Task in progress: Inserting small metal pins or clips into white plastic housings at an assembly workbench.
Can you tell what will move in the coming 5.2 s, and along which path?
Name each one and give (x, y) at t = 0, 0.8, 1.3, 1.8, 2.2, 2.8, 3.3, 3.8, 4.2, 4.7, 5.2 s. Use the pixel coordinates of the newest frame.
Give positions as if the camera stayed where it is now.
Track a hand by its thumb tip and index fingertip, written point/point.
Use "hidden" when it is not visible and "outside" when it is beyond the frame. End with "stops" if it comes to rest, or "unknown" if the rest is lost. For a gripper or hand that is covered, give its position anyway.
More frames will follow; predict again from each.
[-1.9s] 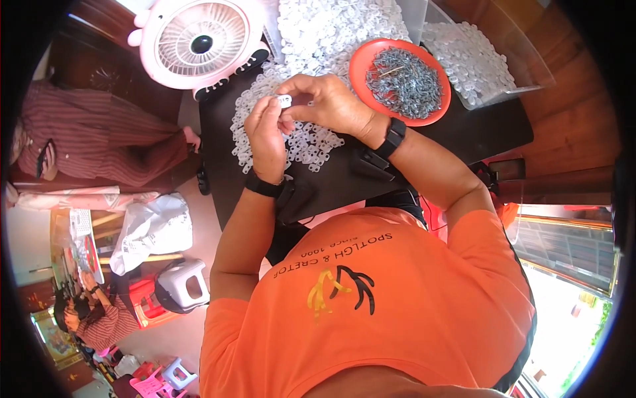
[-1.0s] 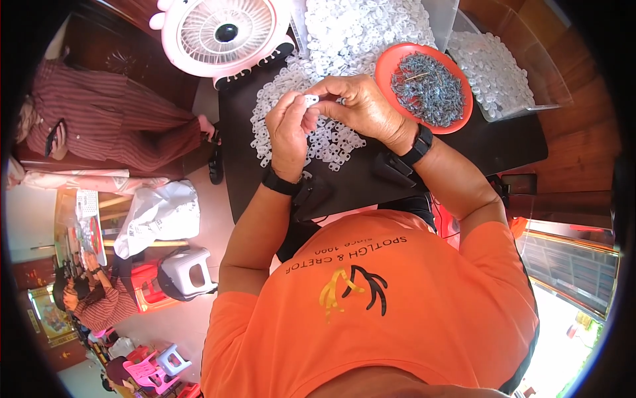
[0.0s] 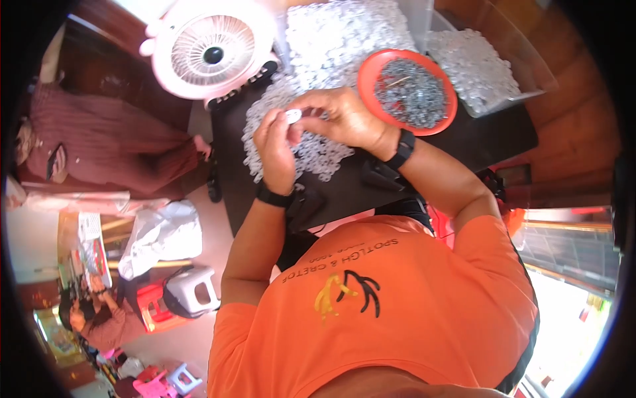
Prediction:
white plastic plate with holes: hidden hidden hidden (299, 96) (292, 108) (291, 104) (291, 107) hidden hidden hidden hidden
left hand: (280, 114)/(297, 114) (264, 108)/(281, 116) (258, 104)/(272, 112) (283, 106)/(298, 110) (286, 107)/(299, 113) (284, 109)/(296, 110) (287, 110)/(297, 115) stops
right hand: (301, 126)/(290, 112) outside (319, 119)/(318, 115) (302, 94)/(302, 94) (299, 111)/(294, 105) (296, 110)/(294, 106) (300, 114)/(301, 110) (386, 100)/(382, 98) (391, 89)/(391, 91) (388, 86)/(392, 84) (391, 70)/(398, 70)

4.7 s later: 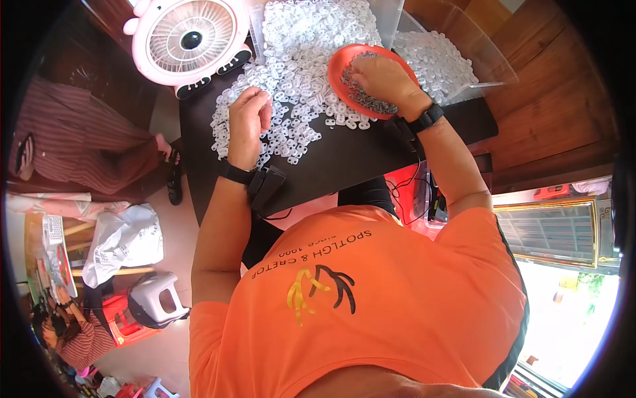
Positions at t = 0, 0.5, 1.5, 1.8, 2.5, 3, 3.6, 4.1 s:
white plastic plate with holes: hidden hidden (275, 94) (277, 97) (279, 97) (279, 97) (276, 99) (254, 90)
right hand: (356, 78)/(360, 77) (361, 63)/(367, 63) (284, 87)/(286, 92) (284, 93)/(286, 97) (284, 92)/(287, 97) (283, 92)/(286, 97) (281, 96)/(283, 97) (296, 112)/(292, 106)

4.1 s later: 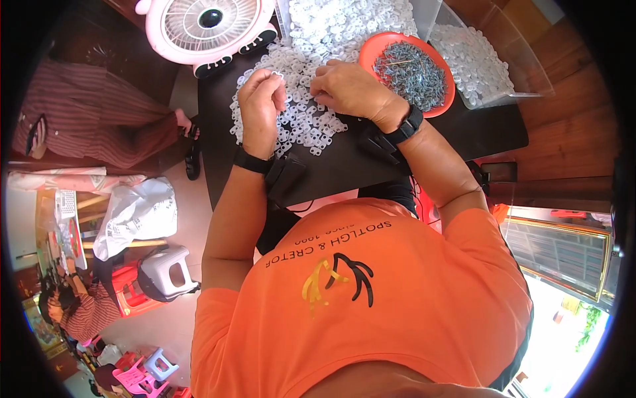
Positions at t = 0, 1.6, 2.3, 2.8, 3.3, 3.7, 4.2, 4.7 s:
white plastic plate with holes: (277, 75) (270, 73) (289, 80) (289, 78) (293, 81) stops
left hand: (277, 76)/(281, 87) (268, 75)/(275, 82) (289, 82)/(294, 91) (284, 79)/(297, 87) (292, 84)/(295, 92) stops
right hand: (321, 99)/(318, 92) (301, 76)/(293, 76) (307, 73)/(295, 66) (304, 79)/(300, 75) (309, 71)/(303, 67) (309, 72)/(302, 68) (308, 75)/(302, 70) (302, 87)/(298, 77)

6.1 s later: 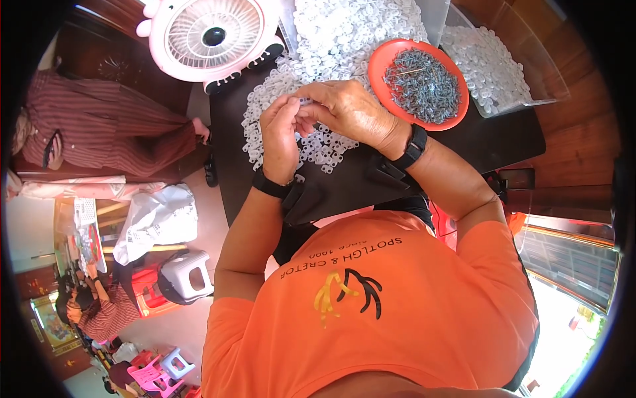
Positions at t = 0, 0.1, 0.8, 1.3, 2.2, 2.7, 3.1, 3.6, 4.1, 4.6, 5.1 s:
left hand: (291, 99)/(307, 105) (291, 101)/(308, 106) (268, 93)/(284, 102) (188, 169)/(199, 160) (206, 197)/(207, 193) (208, 187)/(207, 183) (208, 184)/(209, 181) (214, 181)/(213, 180) (224, 187)/(215, 185) (213, 106)/(226, 95) (261, 89)/(275, 90)
right hand: (306, 110)/(302, 97) (306, 110)/(303, 98) (354, 59)/(352, 38) (528, 93)/(528, 86) (469, 133)/(469, 132) (470, 127)/(471, 127) (469, 124)/(469, 124) (470, 122)/(471, 121) (474, 127)/(475, 127) (363, 126)/(358, 118) (314, 127)/(316, 122)

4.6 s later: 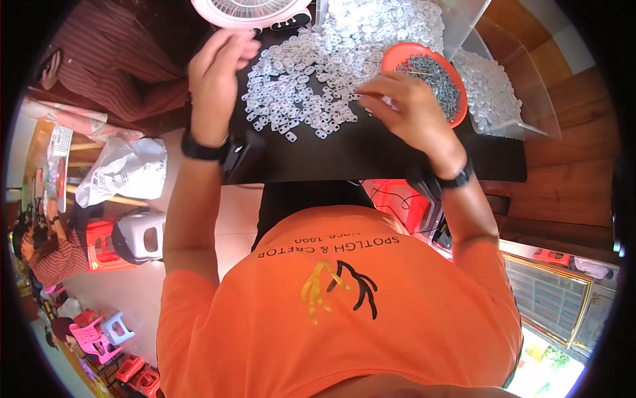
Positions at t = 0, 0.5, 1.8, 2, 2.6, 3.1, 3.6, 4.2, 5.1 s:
white plastic plate with holes: hidden hidden (315, 75) (316, 73) (318, 71) (310, 65) (299, 61) (304, 61) hidden
left hand: (237, 39)/(251, 35) (283, 42)/(295, 49) (311, 70)/(314, 82) (310, 70)/(314, 82) (316, 74)/(317, 81) (308, 66)/(310, 76) (296, 63)/(294, 76) (301, 64)/(298, 77) (301, 64)/(298, 76)
right hand: (371, 100)/(368, 92) (318, 95)/(321, 92) (317, 82)/(314, 72) (317, 78)/(316, 70) (323, 70)/(320, 69) (328, 67)/(323, 62) (346, 53)/(344, 47) (405, 88)/(405, 85) (408, 83)/(407, 81)

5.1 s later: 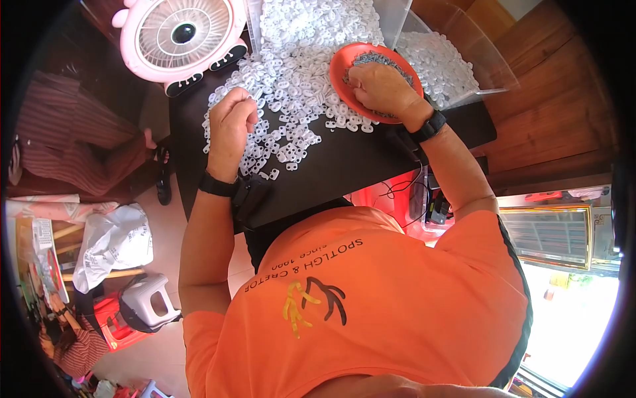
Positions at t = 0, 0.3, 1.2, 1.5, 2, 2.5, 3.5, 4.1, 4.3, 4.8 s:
white plastic plate with holes: hidden hidden hidden (265, 99) (267, 103) (260, 97) hidden hidden (233, 90) (248, 94)
white plastic housing: hidden hidden hidden hidden hidden hidden hidden hidden (266, 108) (262, 95)
right hand: (358, 85)/(356, 82) (365, 68)/(373, 67) (269, 87)/(270, 91) (271, 88)/(273, 94) (270, 96)/(274, 98) (265, 91)/(272, 94) (276, 108)/(269, 100) (273, 113)/(267, 109) (273, 109)/(268, 103) (267, 94)/(259, 89)

